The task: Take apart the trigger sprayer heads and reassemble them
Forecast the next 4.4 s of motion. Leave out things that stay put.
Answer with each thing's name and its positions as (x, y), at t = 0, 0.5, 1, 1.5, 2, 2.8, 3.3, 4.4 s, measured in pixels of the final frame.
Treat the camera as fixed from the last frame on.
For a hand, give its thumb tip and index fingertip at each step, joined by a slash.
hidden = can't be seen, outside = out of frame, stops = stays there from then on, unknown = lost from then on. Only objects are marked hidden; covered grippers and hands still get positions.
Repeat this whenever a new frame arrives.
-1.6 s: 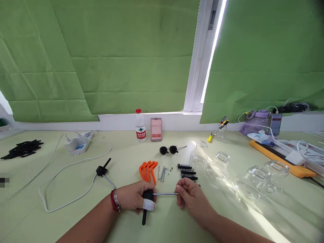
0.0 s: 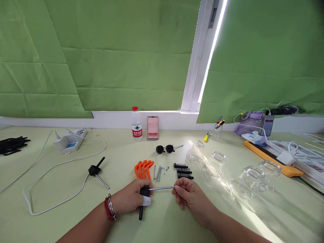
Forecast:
right hand: (174, 186)/(176, 190) (173, 182)/(176, 198) (173, 181)/(175, 196) (173, 181)/(174, 192) (173, 183)/(173, 193) (174, 182)/(174, 197) (172, 184)/(174, 194) (173, 183)/(175, 195)

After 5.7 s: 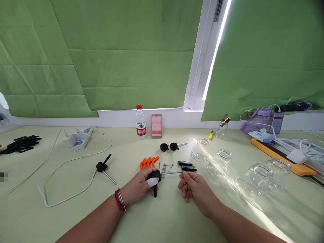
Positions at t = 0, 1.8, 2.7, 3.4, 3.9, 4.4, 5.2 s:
black sprayer cap with metal tube: (155, 177) (180, 151) stops
black sprayer cap with metal tube: (101, 167) (120, 162) (125, 163) (149, 180) (156, 183) (150, 174) (151, 176)
left hand: (159, 179)/(161, 177) (124, 160)/(122, 152) (129, 166)/(128, 158) (158, 188)/(152, 175) (160, 181)/(162, 183) (156, 176)/(157, 170) (158, 180)/(160, 173)
right hand: (183, 171)/(181, 179) (183, 155)/(186, 157) (178, 166)/(175, 170) (175, 175)/(177, 180) (181, 170)/(181, 174) (181, 169)/(181, 170) (180, 170)/(179, 175)

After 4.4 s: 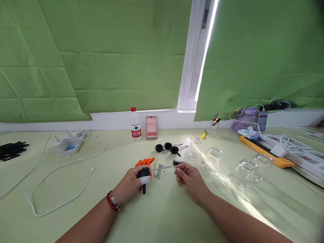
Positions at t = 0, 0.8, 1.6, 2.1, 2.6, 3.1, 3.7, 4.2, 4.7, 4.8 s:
left hand: (151, 177)/(152, 171) (154, 180)/(155, 174) (154, 182)/(155, 178) (155, 183)/(156, 179) (154, 180)/(154, 179) (154, 180)/(154, 179) (154, 181)/(154, 180) (153, 182)/(153, 182) (154, 181)/(153, 182) (152, 177)/(153, 177)
right hand: (176, 168)/(176, 169) (174, 169)/(174, 175) (174, 168)/(175, 179) (173, 168)/(177, 182) (174, 168)/(176, 180) (174, 168)/(175, 178) (174, 169)/(175, 180) stops

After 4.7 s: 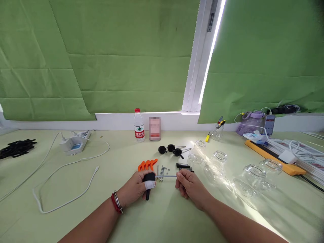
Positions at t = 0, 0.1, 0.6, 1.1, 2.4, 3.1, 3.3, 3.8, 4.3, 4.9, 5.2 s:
black sprayer cap with metal tube: (150, 178) (148, 176) (150, 179) (181, 145) (183, 151) stops
black plastic sprayer nozzle body: hidden hidden (190, 183) (190, 183) (190, 183) (190, 183) (190, 183) (190, 183) (190, 183) (187, 182) (177, 194)
left hand: (157, 183)/(156, 184) (156, 179)/(156, 178) (157, 181)/(154, 177) (156, 185)/(155, 165) (146, 173)/(144, 161) (155, 192)/(157, 189) (157, 204)/(160, 194) outside/(184, 209) outside/(183, 211) (164, 213)/(171, 186) (164, 212)/(172, 188)
right hand: (177, 172)/(178, 184) (178, 171)/(177, 184) (157, 197)/(164, 203) (186, 151)/(186, 157) (178, 177)/(180, 180) (168, 204)/(165, 203) (168, 204)/(165, 203) (162, 240)/(157, 235) (159, 237)/(154, 234) (192, 184)/(192, 185) (181, 196)/(180, 197)

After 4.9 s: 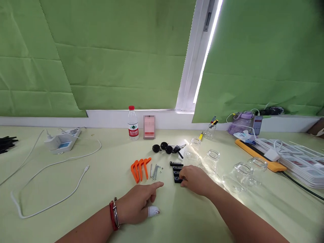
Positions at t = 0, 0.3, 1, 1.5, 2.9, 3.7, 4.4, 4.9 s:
black plastic sprayer nozzle body: (180, 181) (169, 193) (156, 201) (150, 195) (155, 196) stops
small metal spring: hidden hidden (180, 177) (172, 183) (171, 185) (179, 187) hidden hidden
left hand: (156, 213)/(164, 185) (156, 211)/(165, 187) (153, 204)/(159, 203) (158, 200)/(156, 201) (159, 206)/(157, 204) stops
right hand: (184, 183)/(184, 183) (173, 195)/(173, 196) (186, 177)/(182, 179) (176, 182)/(171, 185) (174, 186)/(169, 184) (171, 192)/(170, 197) (166, 188)/(161, 191) (164, 193)/(157, 196)

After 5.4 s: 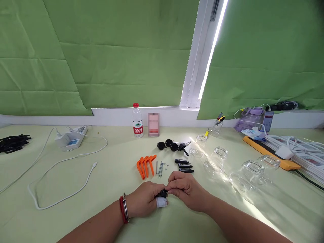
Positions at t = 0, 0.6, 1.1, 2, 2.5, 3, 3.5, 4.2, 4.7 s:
black plastic sprayer nozzle body: (163, 194) (163, 194) (163, 194) (163, 194) (163, 194) (162, 194) (162, 194) (158, 208) (146, 201)
small metal spring: hidden (178, 182) (170, 184) (166, 191) hidden hidden hidden hidden hidden
left hand: (167, 203)/(164, 202) (167, 203)/(163, 202) (168, 204)/(163, 202) (168, 203)/(168, 200) (167, 203)/(169, 200) (168, 203)/(169, 200) (168, 203)/(168, 200) (162, 199)/(162, 195) (152, 192)/(149, 192)
right hand: (169, 191)/(164, 193) (180, 183)/(178, 186) (174, 182)/(169, 180) (171, 190)/(166, 189) (171, 194)/(168, 194) (170, 196)/(165, 199) (170, 196)/(166, 199) (168, 195)/(163, 199) (167, 203)/(161, 200)

